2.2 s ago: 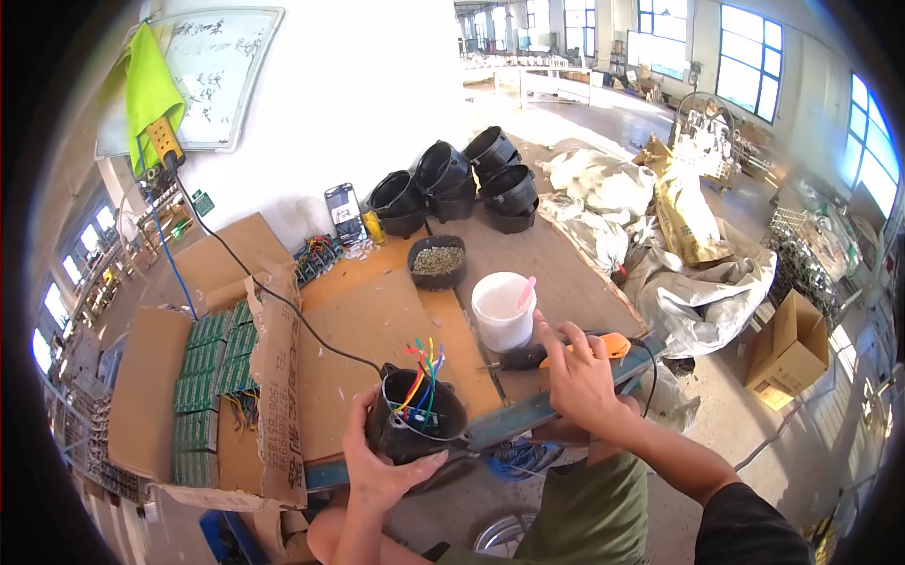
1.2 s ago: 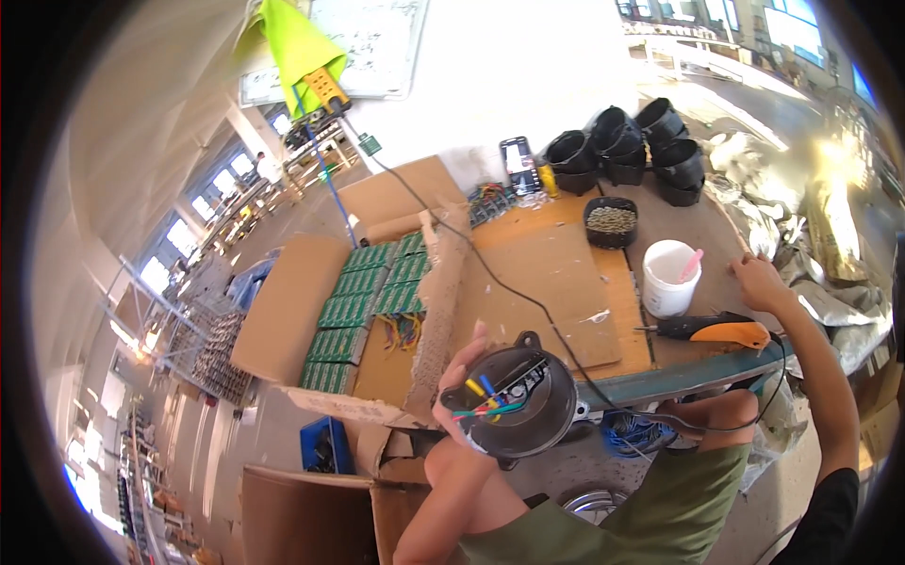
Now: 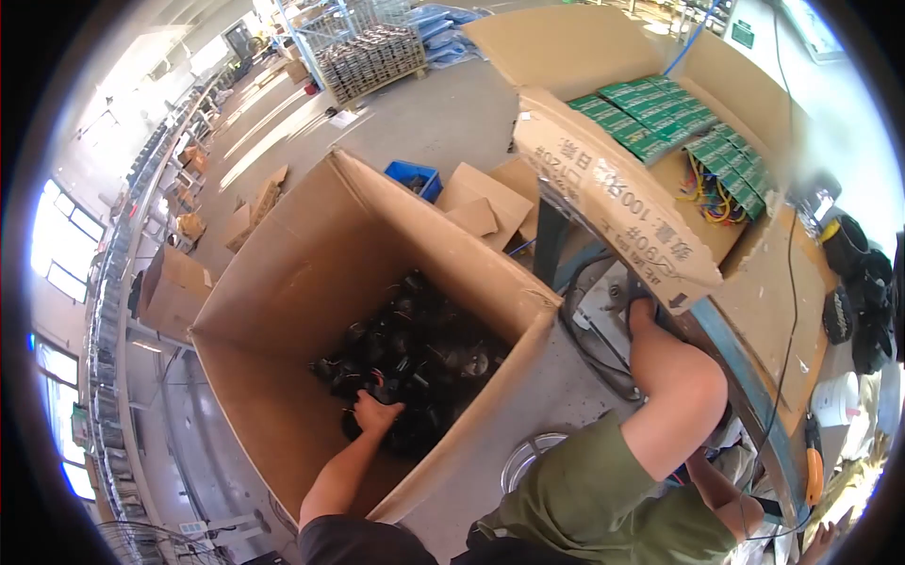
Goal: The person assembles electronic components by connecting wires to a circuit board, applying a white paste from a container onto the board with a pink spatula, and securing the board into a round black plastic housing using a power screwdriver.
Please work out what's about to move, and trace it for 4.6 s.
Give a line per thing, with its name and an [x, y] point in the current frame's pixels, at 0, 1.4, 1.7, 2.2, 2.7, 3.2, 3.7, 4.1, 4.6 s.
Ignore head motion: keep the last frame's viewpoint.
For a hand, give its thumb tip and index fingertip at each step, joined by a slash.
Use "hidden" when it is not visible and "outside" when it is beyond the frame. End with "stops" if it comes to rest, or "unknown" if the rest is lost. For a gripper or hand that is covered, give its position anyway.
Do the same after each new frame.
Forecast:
row of green circuit boards with wires: [727, 178] [696, 162] [699, 137] [648, 102] [736, 187] [742, 210] [729, 209] [711, 189] [721, 187]
left hand: [401, 407]/[366, 394] [685, 176]/[703, 146] [683, 169]/[693, 156] [625, 78]/[624, 79] [692, 173]/[692, 149] [750, 298]/[817, 254] [727, 246]/[779, 203] [710, 237]/[752, 190] [725, 239]/[756, 175]
right hand: [822, 525]/[826, 525] [724, 465]/[729, 459] [710, 455]/[712, 447] [704, 450]/[704, 442] [787, 231]/[752, 225] [795, 266]/[773, 282] [765, 199]/[738, 213] [749, 183]/[721, 194] [776, 179]/[758, 190]

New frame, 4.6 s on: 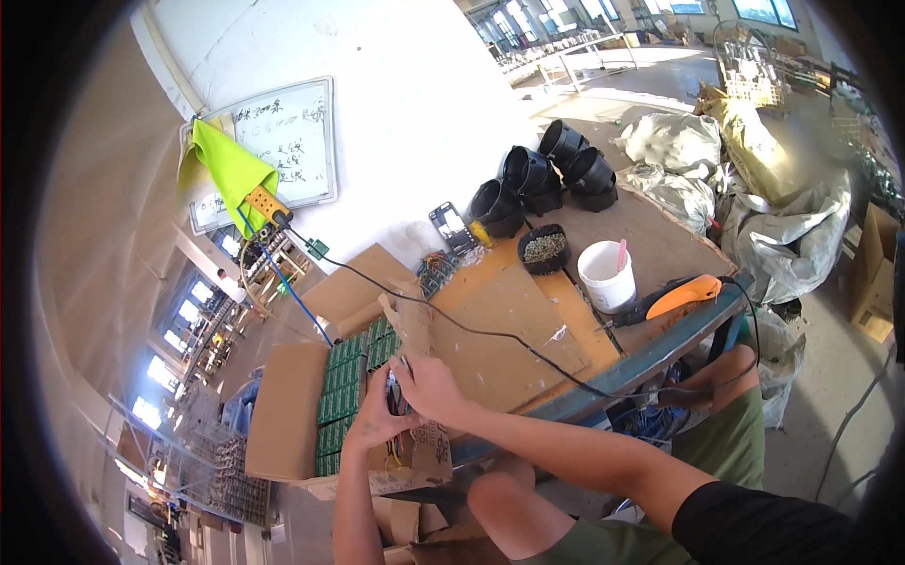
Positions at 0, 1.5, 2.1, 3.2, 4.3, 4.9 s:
left hand: [426, 420]/[399, 363] [609, 411]/[590, 393] [614, 411]/[591, 409] [582, 396]/[570, 404] [629, 468]/[628, 397] [628, 468]/[627, 397]
right hand: [397, 361]/[407, 370] [607, 331]/[574, 352] [599, 354]/[582, 366] [590, 380]/[573, 372] [604, 364]/[580, 381] [588, 370]/[588, 363]

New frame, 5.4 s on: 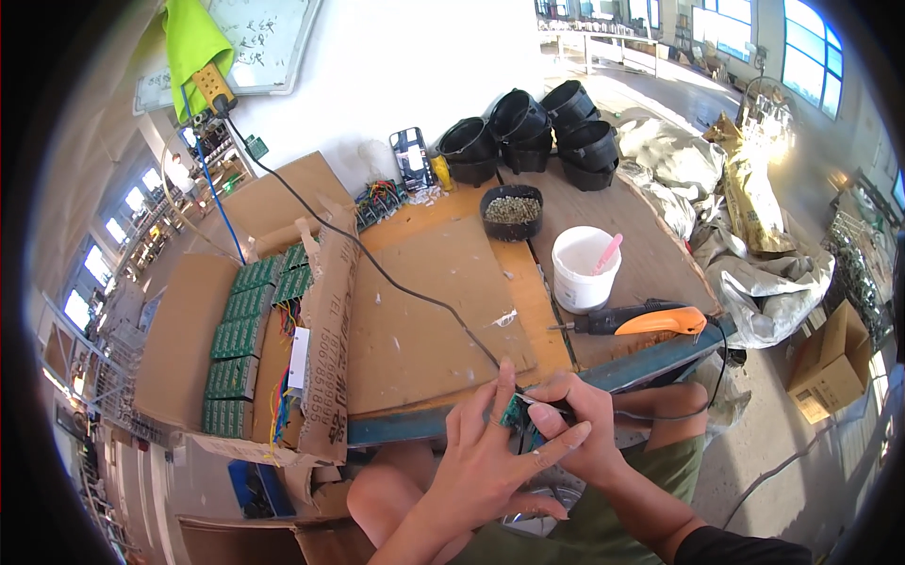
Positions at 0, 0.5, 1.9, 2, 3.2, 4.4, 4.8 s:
single wired circuit board with metal heat sink: [520, 415] [560, 385] [528, 398] [527, 398] [542, 421] [556, 406] [560, 402]
left hand: [562, 503]/[586, 430] [557, 501]/[482, 375] [530, 433]/[513, 427] [530, 435]/[511, 429] [500, 445]/[483, 460] [495, 432]/[492, 437] [517, 450]/[508, 452]
right hand: [530, 409]/[537, 402] [571, 370]/[566, 381] [538, 390]/[536, 386] [536, 391]/[535, 386] [565, 385]/[529, 422] [545, 404]/[542, 421] [551, 399]/[547, 418]

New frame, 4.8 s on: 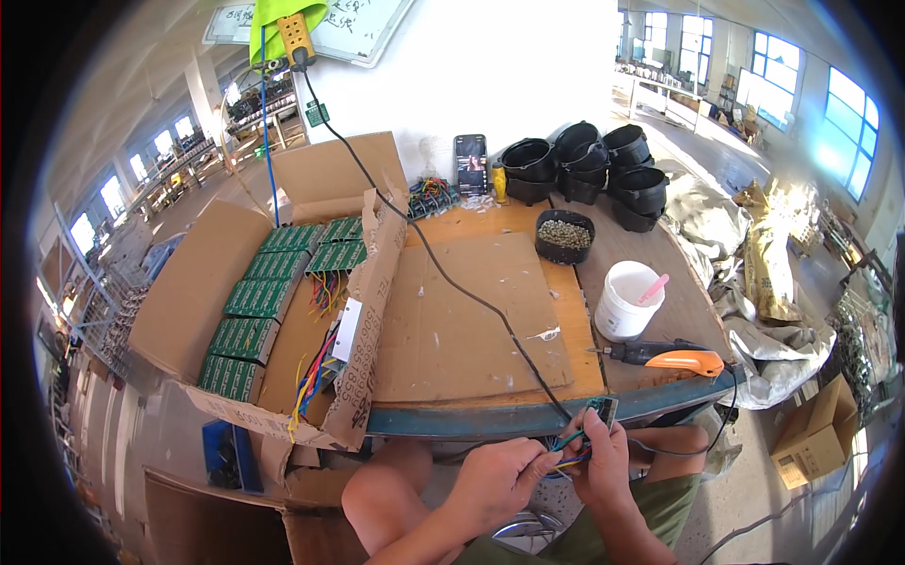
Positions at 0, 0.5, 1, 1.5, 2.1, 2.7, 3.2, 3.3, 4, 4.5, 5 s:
single wired circuit board with metal heat sink: [598, 417] [598, 419] [639, 401] [637, 402] [582, 417] [573, 341] [599, 345] [600, 342] [595, 344] [600, 348] [598, 331]
pink spatula: [653, 290] [653, 290] [653, 290] [653, 290] [653, 290] [650, 284] [635, 289] [643, 285] [641, 282] [646, 269] [642, 277]
left hand: [554, 457]/[541, 459] [524, 431]/[524, 442] [520, 447]/[529, 447] [527, 441]/[529, 407] [603, 451]/[584, 371] [609, 369]/[581, 332] [631, 373]/[611, 334] [634, 372]/[612, 333] [629, 370]/[605, 337] [632, 372]/[607, 337] [632, 357]/[610, 321]
right hand: [588, 414]/[580, 431] [583, 419]/[580, 436] [635, 390]/[625, 407] [635, 390]/[623, 407] [599, 422]/[573, 411] [658, 274]/[660, 276] [644, 278]/[640, 281] [651, 272]/[646, 280] [668, 273]/[658, 280] [681, 267]/[671, 274] [666, 273]/[657, 279]

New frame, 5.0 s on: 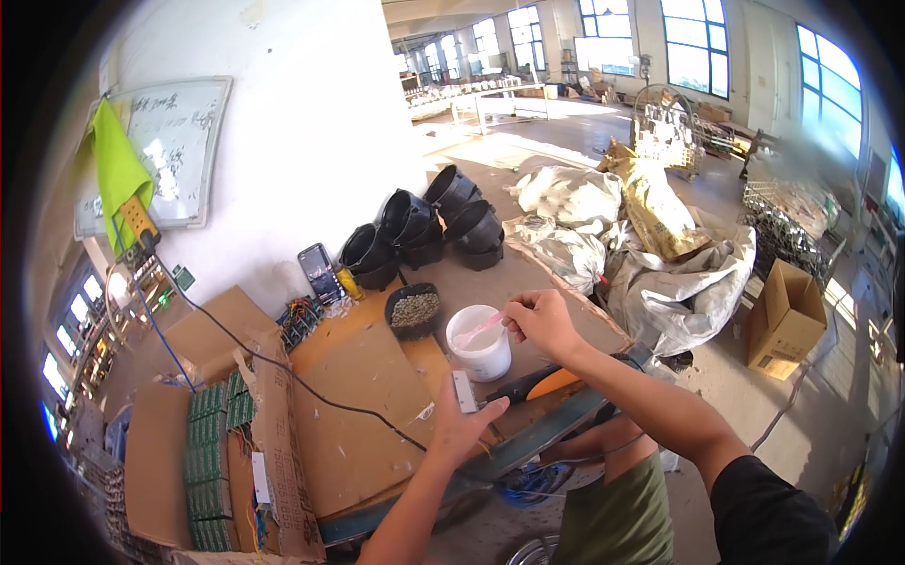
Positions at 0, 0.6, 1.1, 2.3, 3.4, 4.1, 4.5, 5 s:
single wired circuit board with metal heat sink: [464, 393] [454, 395] [428, 431] [422, 425] [451, 379] [441, 410] [445, 414] [451, 416]
pink spatula: [484, 326] [474, 318] [468, 382] [488, 287] [500, 306] [465, 379] [470, 384] [474, 377]
left hand: [505, 402]/[474, 377] [498, 403]/[467, 381] [487, 447]/[437, 400] [471, 436]/[438, 404] [486, 379]/[454, 366] [495, 418]/[450, 391] [495, 422]/[447, 389] [494, 424]/[443, 386]
right hand: [510, 308]/[505, 316] [520, 301]/[513, 312] [505, 369]/[495, 367] [528, 274]/[526, 279] [528, 283]/[526, 289] [512, 363]/[501, 361] [512, 367]/[500, 366] [517, 356]/[504, 355]

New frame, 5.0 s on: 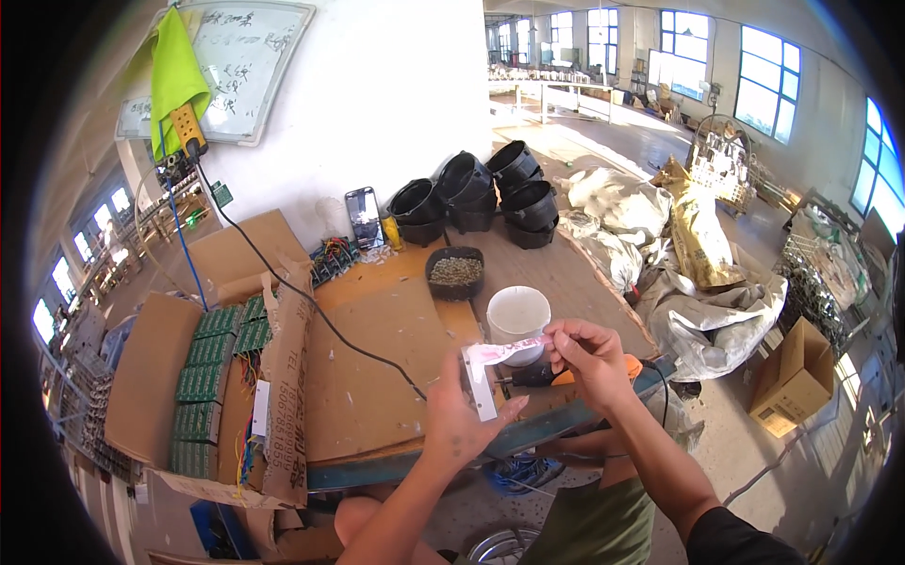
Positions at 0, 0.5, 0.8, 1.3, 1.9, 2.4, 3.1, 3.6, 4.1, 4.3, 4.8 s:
pink spatula: [513, 347] [515, 357] [521, 361] [522, 374] [519, 380] [526, 370] [514, 391] [516, 377] [525, 376] [519, 384] [520, 396]
left hand: [520, 401]/[478, 351] [509, 402]/[476, 343] [506, 400]/[475, 342] [517, 403]/[474, 350] [525, 412]/[467, 352] [526, 409]/[466, 345] [520, 409]/[459, 349] [527, 419]/[480, 359] [534, 415]/[479, 361] [528, 416]/[473, 353] [523, 412]/[462, 350]
right hand: [559, 337]/[546, 333] [559, 338]/[545, 340] [562, 343]/[548, 345] [563, 352]/[551, 350] [564, 364]/[555, 360] [568, 350]/[557, 348] [561, 370]/[549, 368] [559, 362]/[549, 357] [567, 362]/[557, 357] [563, 368]/[552, 364] [563, 368]/[551, 368]

